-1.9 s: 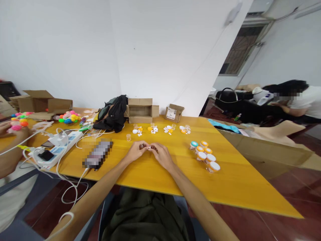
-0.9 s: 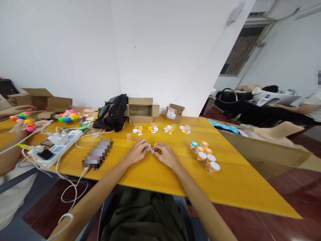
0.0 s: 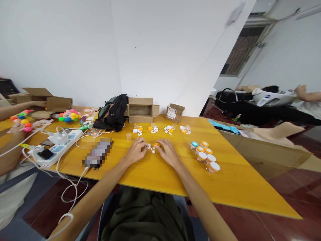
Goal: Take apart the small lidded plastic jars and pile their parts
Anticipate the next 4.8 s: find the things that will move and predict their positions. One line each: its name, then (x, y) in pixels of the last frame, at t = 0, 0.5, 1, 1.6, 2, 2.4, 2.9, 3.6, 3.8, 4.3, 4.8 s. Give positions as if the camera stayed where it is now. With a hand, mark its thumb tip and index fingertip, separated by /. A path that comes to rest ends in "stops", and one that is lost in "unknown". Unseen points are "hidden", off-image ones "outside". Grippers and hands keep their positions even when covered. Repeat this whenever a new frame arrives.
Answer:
white plastic disc part: (149, 146) (148, 146) (140, 144) hidden hidden hidden hidden hidden hidden hidden (126, 146)
clear plastic jar body: (129, 137) (130, 137) (129, 135) (124, 132) (124, 133) hidden hidden hidden hidden hidden (124, 139)
orange plastic insert: (157, 145) hidden hidden hidden hidden hidden hidden hidden hidden hidden (130, 141)
small jar with orange-rimmed white lid: (214, 167) (214, 167) (214, 167) (214, 167) (214, 167) (214, 167) (214, 167) (211, 166) (210, 169) (194, 168) (194, 168)
left hand: (146, 147)/(149, 150) (133, 135)/(135, 133) (129, 133)/(132, 133) (123, 131)/(126, 130) (125, 132)/(127, 130) (138, 139)/(142, 138) (139, 144)/(143, 146) (137, 141)/(138, 143) (137, 141)/(138, 143) (136, 142)/(137, 136) (145, 148)/(150, 148)
right hand: (155, 146)/(153, 144) (146, 154)/(146, 143) (134, 152)/(137, 140) (127, 148)/(126, 142) (128, 149)/(127, 135) (140, 150)/(143, 138) (164, 156)/(161, 147) (204, 162)/(211, 163) (203, 165)/(208, 164) (187, 167)/(192, 163) (187, 168)/(191, 164)

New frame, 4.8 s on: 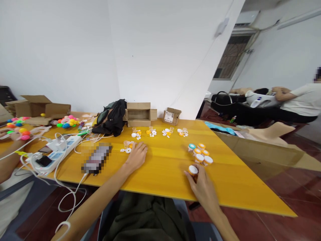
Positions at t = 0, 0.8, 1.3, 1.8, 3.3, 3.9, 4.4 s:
small jar with orange-rimmed white lid: (193, 171) (192, 171) (191, 170) (185, 170) (158, 154) (160, 152) (161, 151)
left hand: (144, 152)/(149, 152) (130, 146)/(134, 149) (132, 145)/(134, 147) (134, 147)/(131, 137) (158, 153)/(161, 152) (148, 143)/(145, 142) (157, 148)/(160, 147)
right hand: (186, 170)/(190, 166) (186, 171)/(189, 167) (185, 171)/(187, 167) (180, 170)/(180, 166) (155, 157)/(158, 155) (159, 153)/(160, 152) (161, 150)/(161, 151)

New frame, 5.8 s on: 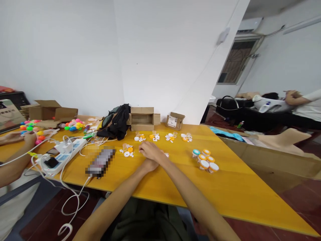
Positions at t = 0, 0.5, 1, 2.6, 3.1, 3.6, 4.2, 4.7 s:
small jar with orange-rimmed white lid: (163, 156) (162, 156) hidden (163, 156) (163, 155) (163, 155) (160, 153) (158, 152)

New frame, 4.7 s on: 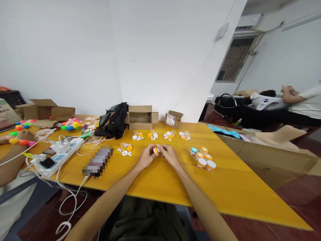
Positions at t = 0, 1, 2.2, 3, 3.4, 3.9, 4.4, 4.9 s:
small jar with orange-rimmed white lid: (156, 151) (156, 151) (155, 152) (155, 151) (156, 150) (156, 151) (156, 150) (162, 147)
left hand: (158, 154)/(158, 149) (159, 154)/(157, 150) (159, 155)/(156, 151) (159, 154)/(155, 151) (158, 154)/(155, 151) (158, 154)/(155, 151) (159, 154)/(155, 150) (155, 152)/(151, 146)
right hand: (156, 145)/(159, 153) (155, 150)/(154, 149) (155, 150)/(155, 149) (155, 150)/(155, 147) (155, 149)/(155, 145) (155, 149)/(156, 145) (159, 146)/(159, 144) (160, 147)/(160, 145)

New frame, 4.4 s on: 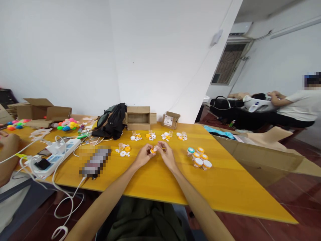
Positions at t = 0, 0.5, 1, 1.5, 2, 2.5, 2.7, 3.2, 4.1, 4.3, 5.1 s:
small jar with orange-rimmed white lid: (154, 150) (160, 147) (156, 147) stops
orange plastic insert: hidden (149, 149) (149, 149) (153, 150) (156, 150) (156, 152) (157, 155) stops
right hand: (157, 147)/(157, 144) (158, 147)/(158, 145) (155, 152)/(153, 144) (155, 147)/(155, 148) stops

